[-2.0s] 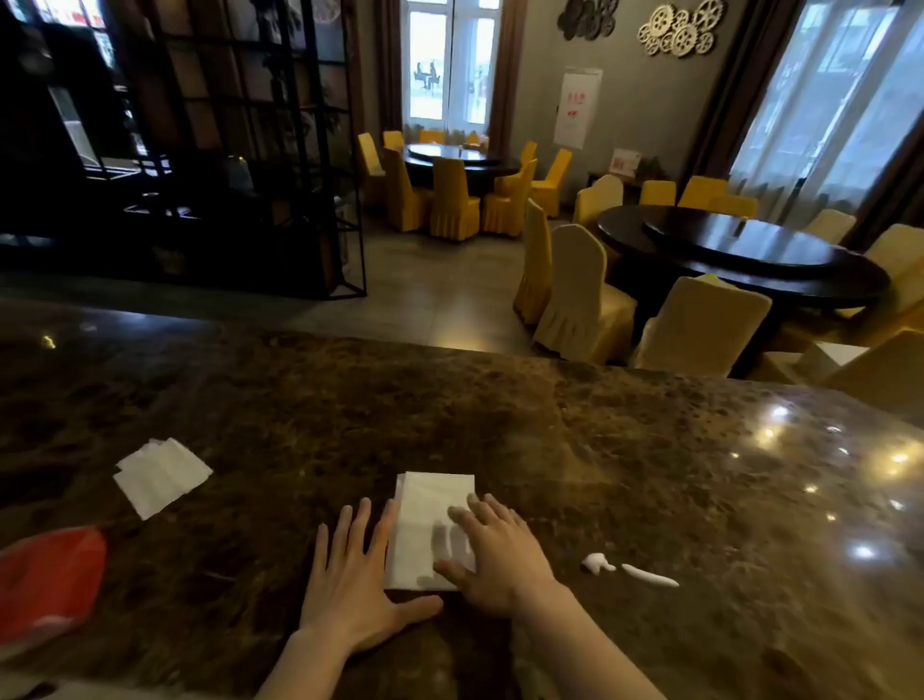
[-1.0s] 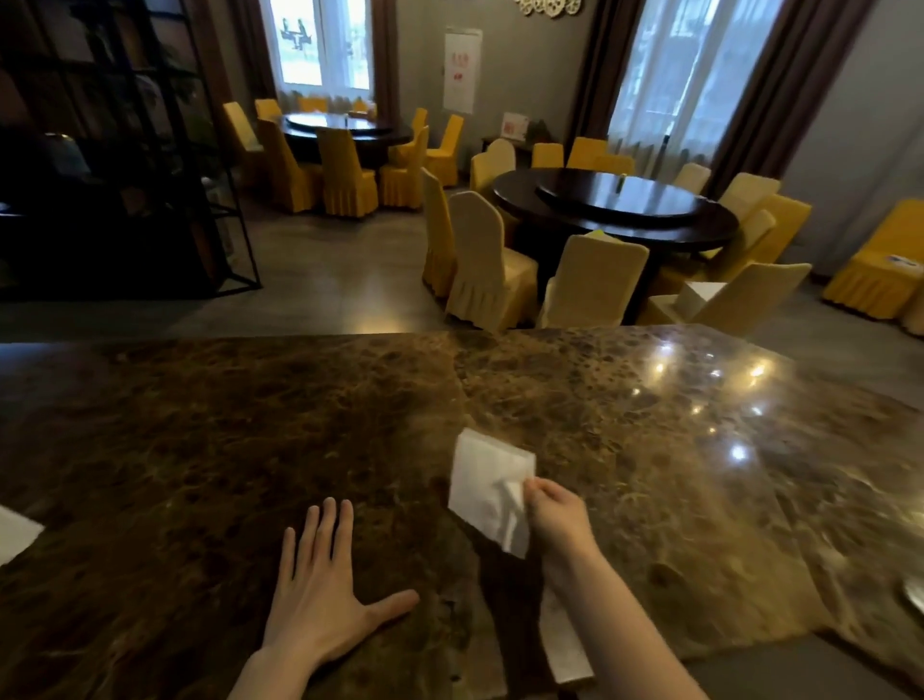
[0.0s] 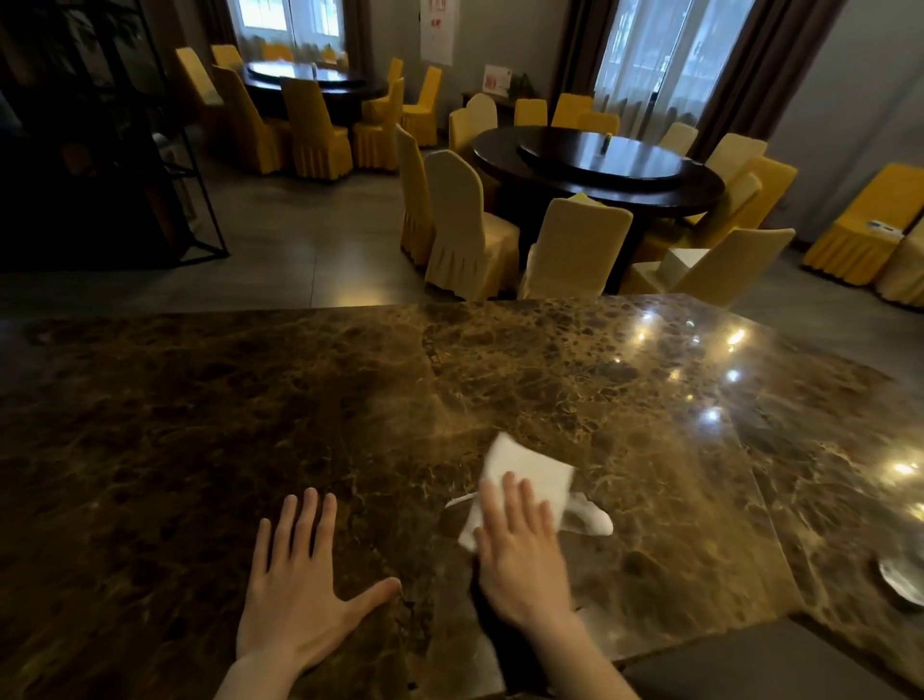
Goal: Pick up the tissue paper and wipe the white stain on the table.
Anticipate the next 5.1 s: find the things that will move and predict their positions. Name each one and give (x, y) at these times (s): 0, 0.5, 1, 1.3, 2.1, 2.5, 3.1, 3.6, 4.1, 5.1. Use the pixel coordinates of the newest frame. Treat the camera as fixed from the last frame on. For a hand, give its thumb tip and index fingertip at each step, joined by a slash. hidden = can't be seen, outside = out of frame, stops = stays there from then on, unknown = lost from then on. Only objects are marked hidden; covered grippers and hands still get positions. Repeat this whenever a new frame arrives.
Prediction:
white tissue paper: (520, 483) (521, 477) (513, 480) (510, 491) (497, 523) (596, 487) (516, 491) (544, 512) (562, 497) (593, 503)
right hand: (482, 522)/(490, 475) (480, 517)/(488, 473) (503, 510)/(497, 485) (512, 520)/(496, 505) (515, 562)/(509, 567) (584, 533)/(563, 491) (508, 536)/(486, 511) (553, 558)/(535, 544) (575, 535)/(555, 514) (611, 513)/(594, 497)

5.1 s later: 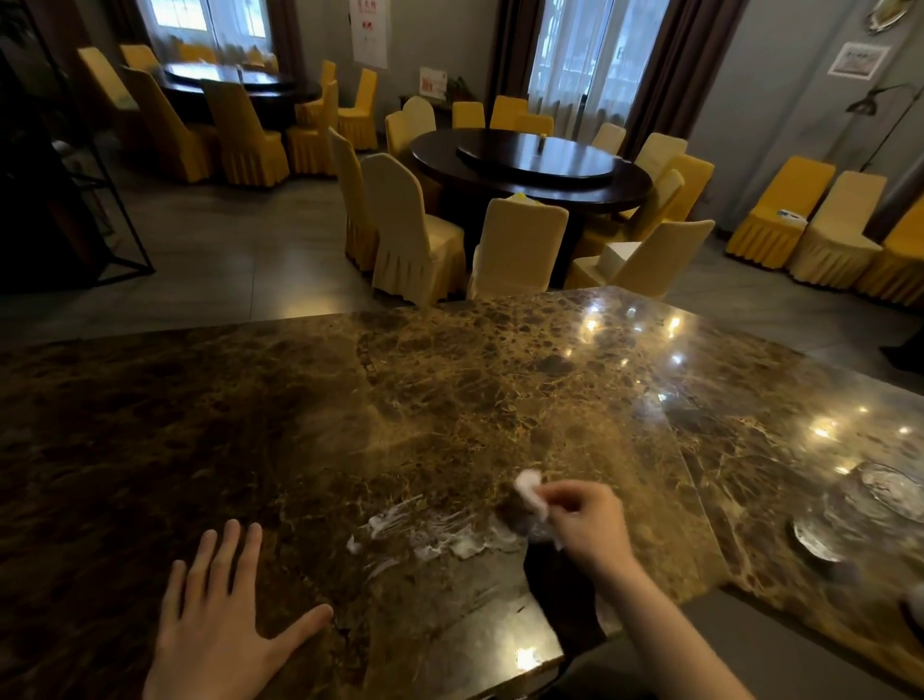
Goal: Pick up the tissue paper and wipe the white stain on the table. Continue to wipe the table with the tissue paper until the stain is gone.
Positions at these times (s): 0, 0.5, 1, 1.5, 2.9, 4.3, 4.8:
white tissue paper: (530, 501) (561, 487) (560, 490) (562, 493) (508, 509) (540, 504) (508, 512)
right hand: (548, 509)/(530, 495) (570, 508)/(554, 504) (568, 522)/(554, 498) (559, 529)/(550, 505) (507, 526)/(499, 518) (534, 535)/(525, 514) (521, 504)/(508, 500)

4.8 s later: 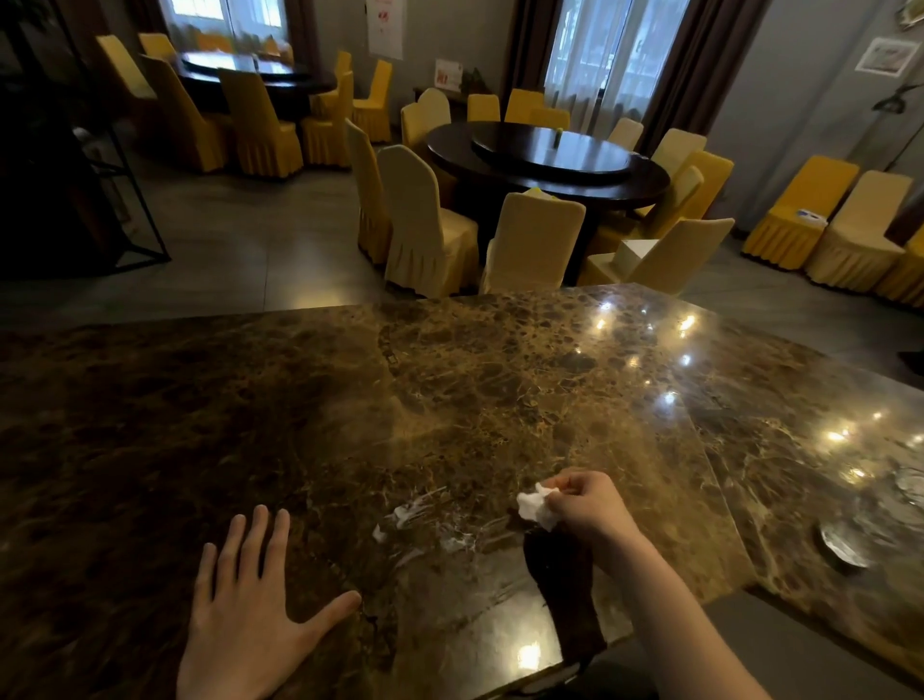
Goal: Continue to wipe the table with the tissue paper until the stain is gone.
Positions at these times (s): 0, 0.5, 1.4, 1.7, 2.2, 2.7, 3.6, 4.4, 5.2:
white tissue paper: (537, 507) (527, 504) (508, 500) (543, 483) (545, 493) (440, 543) (466, 532) (486, 482) (462, 505)
right hand: (550, 499)/(537, 495) (523, 515)/(519, 508) (519, 500)/(510, 515) (553, 487)/(544, 500) (555, 502)/(540, 503) (441, 543)/(449, 565) (467, 539)/(475, 552) (492, 479)/(484, 493) (462, 505)/(462, 520)

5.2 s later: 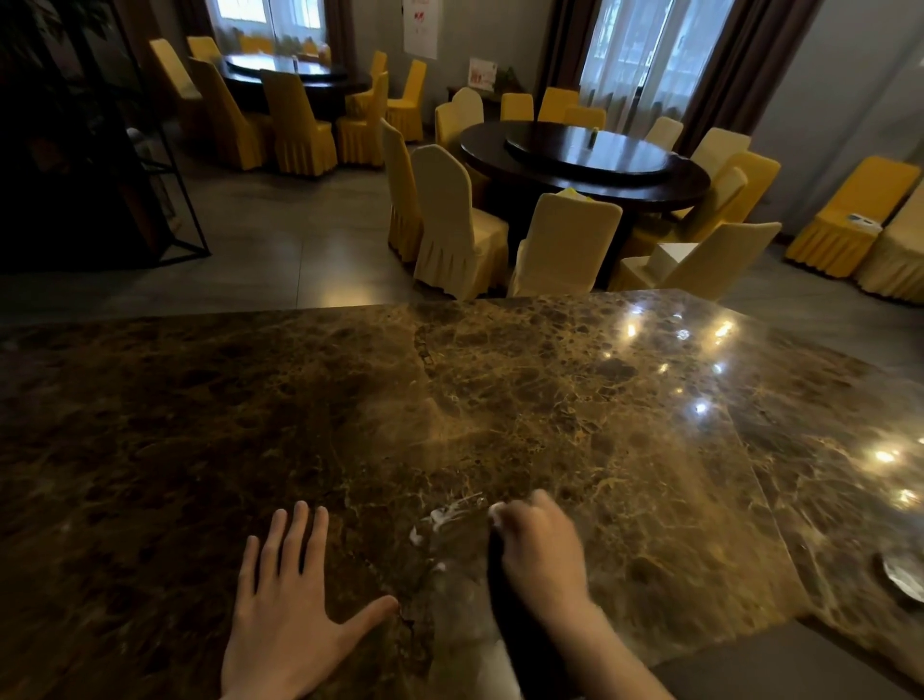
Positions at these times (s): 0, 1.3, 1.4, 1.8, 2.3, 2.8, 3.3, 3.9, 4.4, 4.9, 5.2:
white tissue paper: (497, 512) (439, 493) (383, 530) (512, 486) (507, 486) (541, 479) (538, 483) (458, 537) (490, 502) (453, 543) (405, 593)
right hand: (496, 512)/(495, 527) (439, 495)/(435, 492) (386, 533)/(380, 532) (520, 488)/(511, 498) (507, 489)/(500, 489) (558, 485)/(543, 475) (549, 482)/(539, 481) (460, 545)/(459, 558) (498, 505)/(490, 522) (463, 549)/(465, 568) (400, 605)/(411, 615)

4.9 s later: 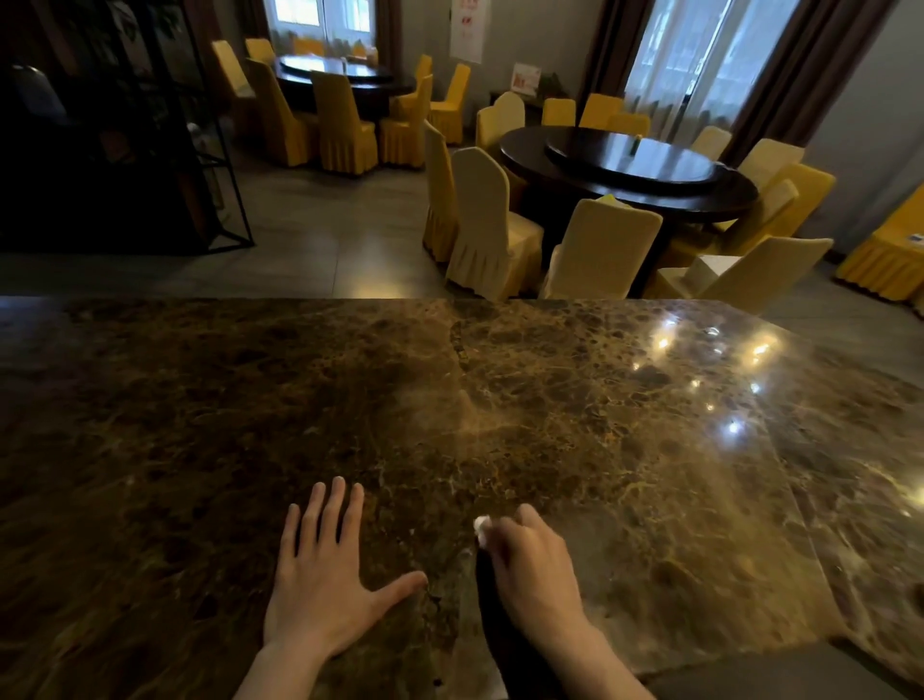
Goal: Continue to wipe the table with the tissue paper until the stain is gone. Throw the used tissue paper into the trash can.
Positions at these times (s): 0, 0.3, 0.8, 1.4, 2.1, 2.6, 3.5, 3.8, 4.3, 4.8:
white tissue paper: (481, 528) (435, 570) (433, 554) (412, 504) (536, 473) (565, 485) (529, 493) (491, 501) (559, 510) (493, 656)
left hand: (421, 570)/(350, 478) (423, 582)/(350, 480) (425, 587)/(348, 480) (423, 586)/(352, 481) (426, 589)/(350, 480) (426, 585)/(350, 479) (425, 585)/(353, 480) (425, 584)/(353, 480) (426, 584)/(356, 484) (423, 590)/(355, 499)
right hand: (491, 535)/(491, 553) (430, 579)/(439, 591) (435, 558)/(443, 565) (424, 502)/(416, 517) (547, 479)/(536, 479) (571, 489)/(562, 497) (538, 501)/(532, 506) (507, 511)/(494, 496) (575, 517)/(568, 500) (508, 658)/(498, 648)

